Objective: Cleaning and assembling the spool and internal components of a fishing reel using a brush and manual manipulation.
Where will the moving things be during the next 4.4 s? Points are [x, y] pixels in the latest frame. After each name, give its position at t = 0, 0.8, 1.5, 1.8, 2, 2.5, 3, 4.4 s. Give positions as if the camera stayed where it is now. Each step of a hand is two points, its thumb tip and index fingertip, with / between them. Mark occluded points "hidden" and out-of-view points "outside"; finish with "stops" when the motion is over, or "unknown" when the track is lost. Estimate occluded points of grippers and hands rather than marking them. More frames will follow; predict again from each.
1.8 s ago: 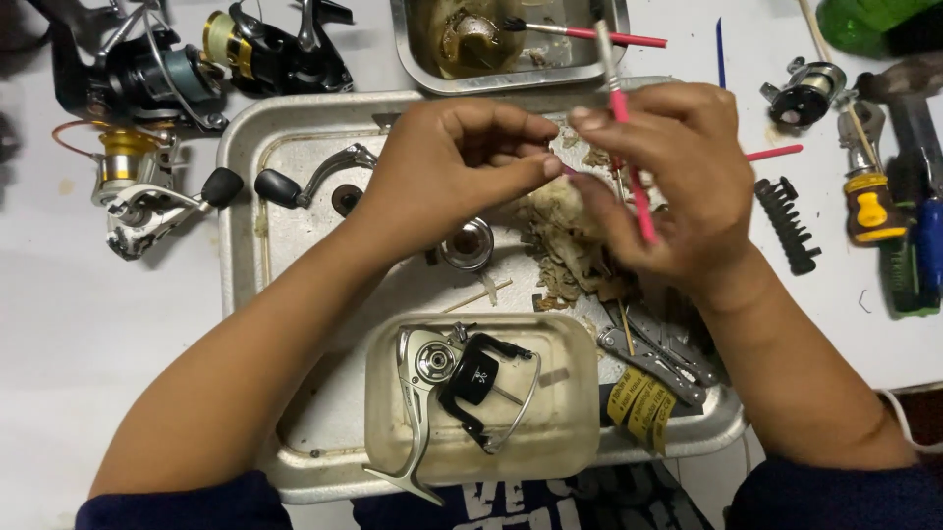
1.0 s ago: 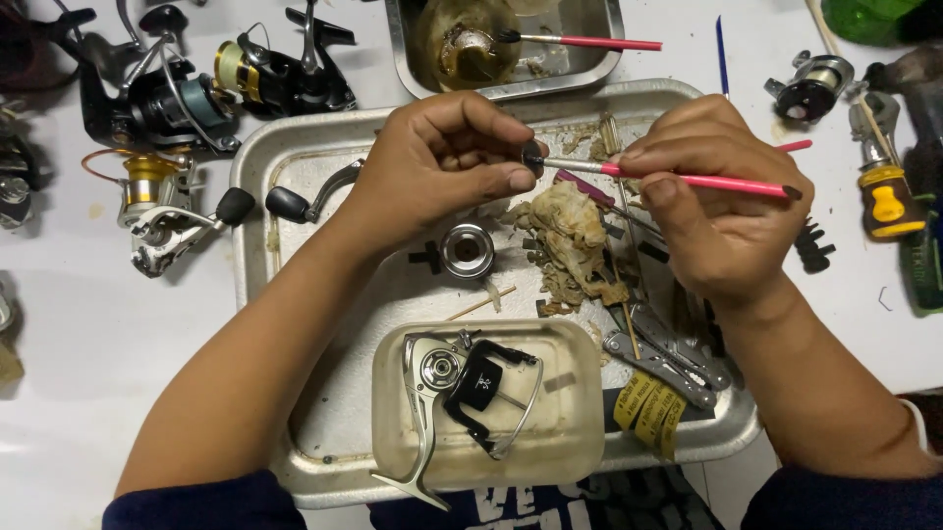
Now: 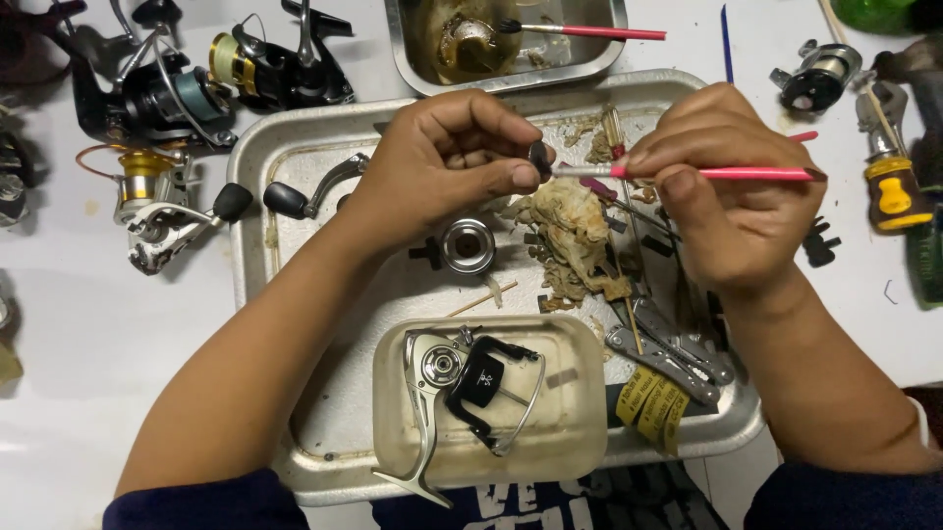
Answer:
pink-handled paintbrush: [685, 172] [678, 175] [700, 194] [697, 186] [686, 189] [893, 65] [754, 171] [760, 163]
small dark round washer: [539, 159] [536, 162] [533, 168] [538, 180] [535, 181] [460, 118] [441, 240] hidden
left hand: [532, 180]/[529, 145] [530, 187]/[532, 129] [527, 193]/[531, 118] [529, 202]/[537, 127] [527, 203]/[534, 125] [463, 141]/[448, 97] [441, 252]/[449, 222] [468, 251]/[434, 236]
right hand: [670, 166]/[641, 170] [662, 165]/[634, 171] [676, 176]/[644, 191] [666, 177]/[638, 183] [668, 176]/[635, 186] [895, 57]/[894, 42] [719, 152]/[713, 145] [738, 151]/[739, 144]

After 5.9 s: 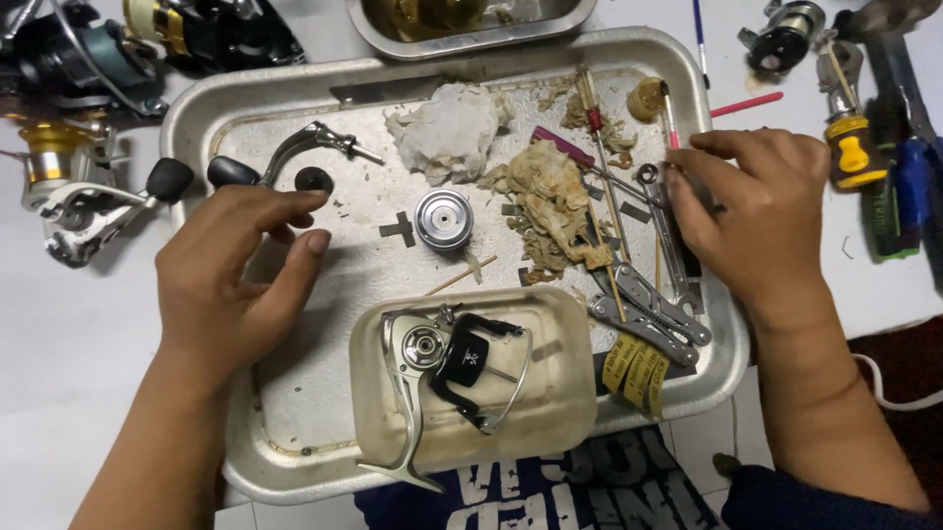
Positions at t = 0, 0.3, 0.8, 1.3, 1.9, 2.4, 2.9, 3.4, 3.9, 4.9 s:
silver reel spool: [443, 219] [443, 219] [443, 219] [443, 219] [443, 219] [443, 219] [443, 219] [443, 219] [448, 220] [431, 194]
crumpled white tissue: [449, 131] [449, 131] [470, 154] [438, 94] [291, 230] [310, 240] [314, 242] hidden hidden [260, 271]
left hand: [322, 229]/[319, 206] [321, 231]/[332, 223] [453, 168]/[508, 118] [396, 115]/[401, 127] [260, 274]/[275, 265] [274, 276]/[283, 274] [300, 284]/[301, 282] [422, 270]/[431, 195] [437, 254]/[437, 203] [427, 229]/[431, 166]
right hand: [671, 171]/[678, 158] [665, 152]/[667, 147] [569, 173]/[564, 142] [609, 139]/[596, 132] [578, 180]/[562, 162] [536, 168]/[526, 154] [556, 240]/[555, 219] [547, 344]/[531, 323] [548, 347]/[537, 347] [533, 340]/[568, 344]

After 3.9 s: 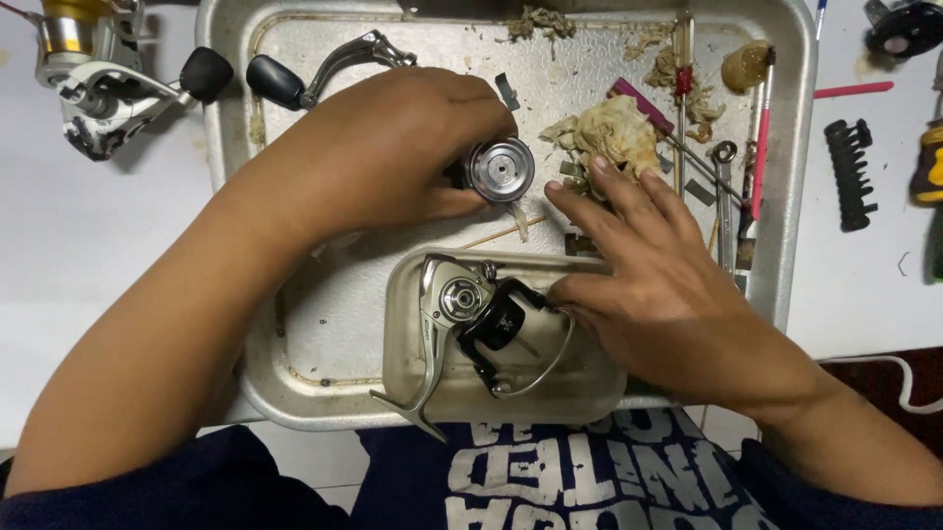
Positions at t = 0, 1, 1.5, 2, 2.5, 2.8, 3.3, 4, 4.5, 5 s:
silver reel spool: [501, 169] [489, 138] [484, 137] [546, 92] [586, 27] [581, 72] [574, 82] [574, 82] [575, 76] [563, 87]
left hand: [481, 204]/[492, 149] [477, 176]/[496, 105] [467, 174]/[490, 103] [537, 138]/[565, 43] [588, 109]/outside [581, 143]/[608, 18] [569, 97]/[603, 27] [568, 110]/[596, 29] [572, 107]/[591, 22] [560, 106]/[586, 31]
right hand: [578, 317]/[567, 316] [565, 309]/[599, 317] [573, 317]/[580, 302] [669, 210]/[691, 206] outside [620, 60]/[638, 41] [604, 88]/[605, 64] [595, 86]/[592, 75] [606, 94]/[591, 65] [598, 102]/[591, 61]

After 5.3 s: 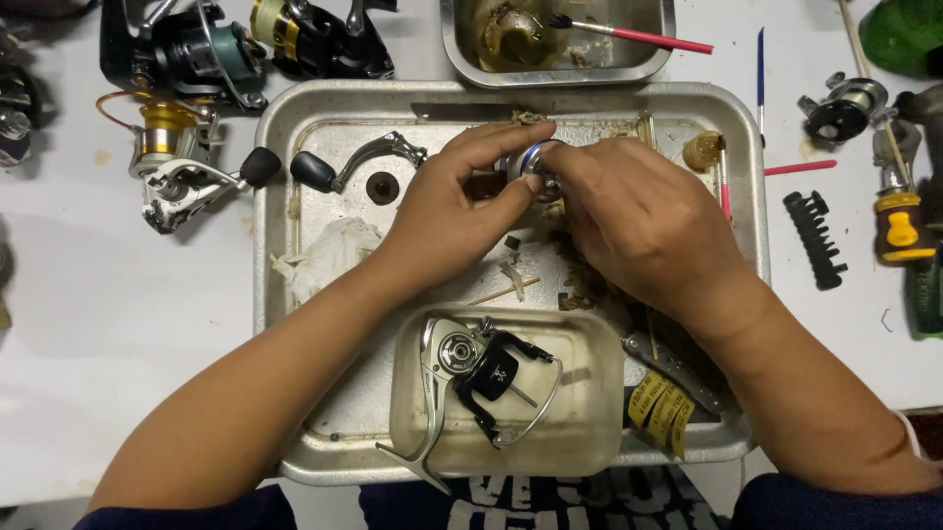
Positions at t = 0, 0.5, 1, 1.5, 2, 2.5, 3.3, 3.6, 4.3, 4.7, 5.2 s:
silver reel spool: [536, 168] [533, 169] [520, 169] [513, 167] [526, 166] [547, 174] [546, 182] [544, 163] [557, 171] [557, 167] [506, 188]
left hand: [533, 183]/[555, 128] [525, 179]/[553, 138] [530, 164]/[546, 148] [530, 172]/[538, 146] [530, 166]/[546, 136] [541, 188]/[562, 133] [550, 199]/[563, 130] [547, 172]/[552, 115] [541, 161]/[558, 140] [536, 161]/[561, 119] [553, 182]/[560, 124]
right hand: [571, 176]/[547, 155] [564, 185]/[542, 163] [547, 203]/[530, 175] [536, 209]/[510, 182] [556, 184]/[570, 149] [566, 178]/[570, 155] [561, 182]/[576, 177] [568, 182]/[570, 143] [537, 212]/[563, 140] [535, 203]/[572, 136] [593, 179]/[591, 113]

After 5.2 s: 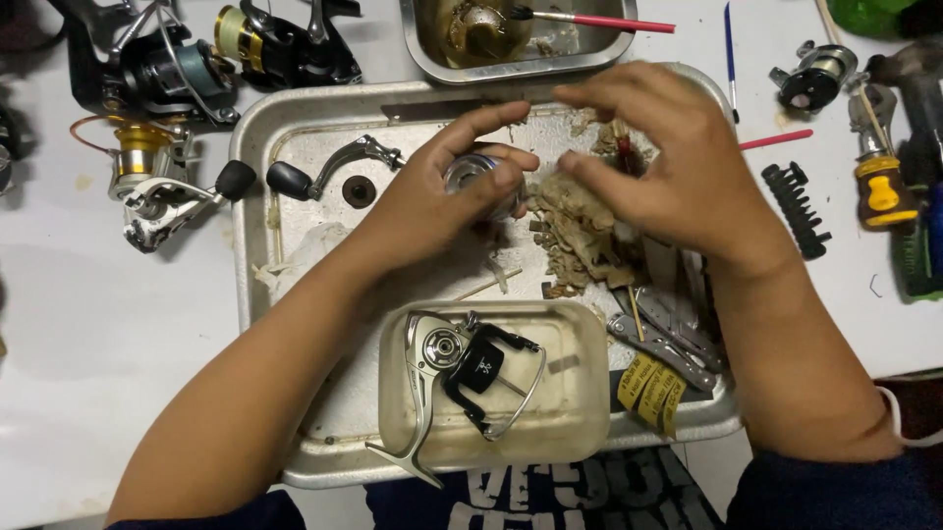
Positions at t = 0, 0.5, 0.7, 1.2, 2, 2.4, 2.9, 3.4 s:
silver reel spool: [474, 180] [441, 153] [446, 160] [439, 158] [412, 140] [457, 184] [462, 200] [466, 191]
purple-handled metal tool: hidden [613, 181] [613, 181] [613, 181] [613, 181] [613, 181] [578, 165] [683, 140]
left hand: [515, 169]/[527, 113] [510, 180]/[494, 143] [514, 180]/[502, 140] [506, 178]/[497, 117] [485, 152]/[469, 89] [514, 224]/[526, 156] [518, 245]/[541, 173] [522, 226]/[529, 167]
right hand: [562, 165]/[554, 99] [653, 199]/[655, 199] [634, 231]/[645, 221] [761, 210]/[758, 154] [771, 192]/[764, 159] [634, 186]/[614, 157] [609, 191]/[606, 156] [696, 134]/[697, 113]

